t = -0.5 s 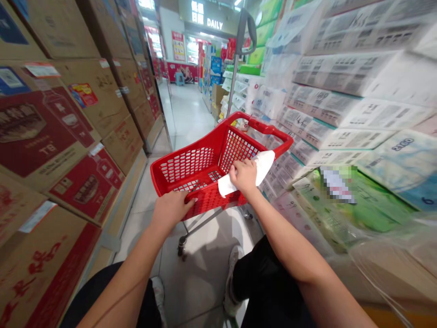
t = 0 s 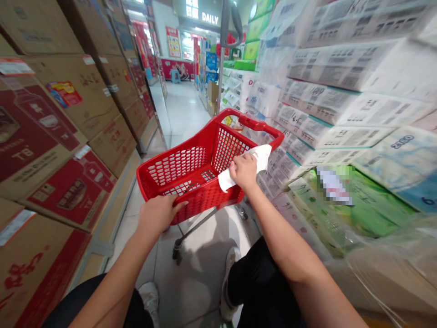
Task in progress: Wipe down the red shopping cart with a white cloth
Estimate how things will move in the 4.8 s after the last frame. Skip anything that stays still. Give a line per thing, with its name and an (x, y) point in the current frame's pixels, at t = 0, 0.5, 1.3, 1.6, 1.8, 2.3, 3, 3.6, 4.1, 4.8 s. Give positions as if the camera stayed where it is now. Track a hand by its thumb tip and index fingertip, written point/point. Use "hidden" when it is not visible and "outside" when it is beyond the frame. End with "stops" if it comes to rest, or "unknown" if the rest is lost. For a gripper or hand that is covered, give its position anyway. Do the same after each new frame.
red shopping cart: (206, 173) (199, 172) (202, 170) (201, 171) (197, 168) (190, 171) (192, 174) (194, 173) stops
white cloth: (244, 167) (234, 164) (203, 188) (231, 165) (197, 187) (213, 178) (214, 179) (216, 175) (230, 166) (222, 171)
left hand: (185, 201)/(174, 205) (184, 198)/(171, 203) (177, 199)/(173, 201) (178, 200)/(168, 201) (172, 201)/(168, 201) (170, 198)/(157, 201) (167, 203)/(158, 203) (164, 203)/(156, 202) (162, 200)/(149, 198) (164, 202)/(156, 193)
right hand: (228, 165)/(231, 169) (222, 164)/(225, 165) (186, 194)/(190, 187) (214, 168)/(217, 167) (179, 196)/(182, 188) (193, 183)/(197, 176) (192, 193)/(197, 172) (193, 187)/(199, 175) (213, 168)/(218, 167) (199, 178)/(202, 176)

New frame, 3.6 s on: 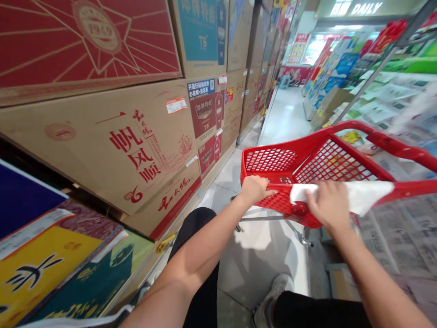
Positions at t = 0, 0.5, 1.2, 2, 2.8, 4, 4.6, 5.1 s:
white cloth: (341, 194) (365, 193) (352, 194) (302, 193) (349, 199) (305, 193) (298, 195) (306, 199)
left hand: (274, 191)/(264, 187) (273, 188)/(261, 181) (274, 190)/(268, 180) (273, 189)/(273, 170) (279, 190)/(274, 169) (277, 186)/(273, 173) (274, 185)/(273, 175) (277, 190)/(272, 186)
right hand: (307, 193)/(313, 185) (337, 185)/(340, 186) (316, 187)/(317, 187) (286, 192)/(284, 184) (332, 179)/(338, 190) (291, 186)/(297, 190) (287, 191)/(289, 188) (297, 189)/(300, 192)

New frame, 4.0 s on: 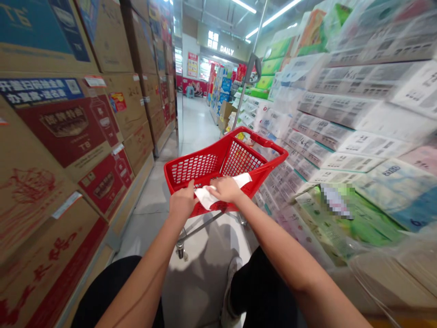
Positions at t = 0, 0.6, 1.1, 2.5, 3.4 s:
white cloth: (220, 190) (215, 194) (221, 194) (238, 185) (220, 193)
left hand: (198, 193)/(192, 181) (195, 193)/(192, 183) (199, 197)/(194, 194) (202, 197)/(193, 185) (199, 194)/(196, 184)
right hand: (208, 188)/(215, 188) (205, 195)/(208, 190) (213, 189)/(216, 190) (227, 179)/(231, 179) (207, 189)/(215, 187)

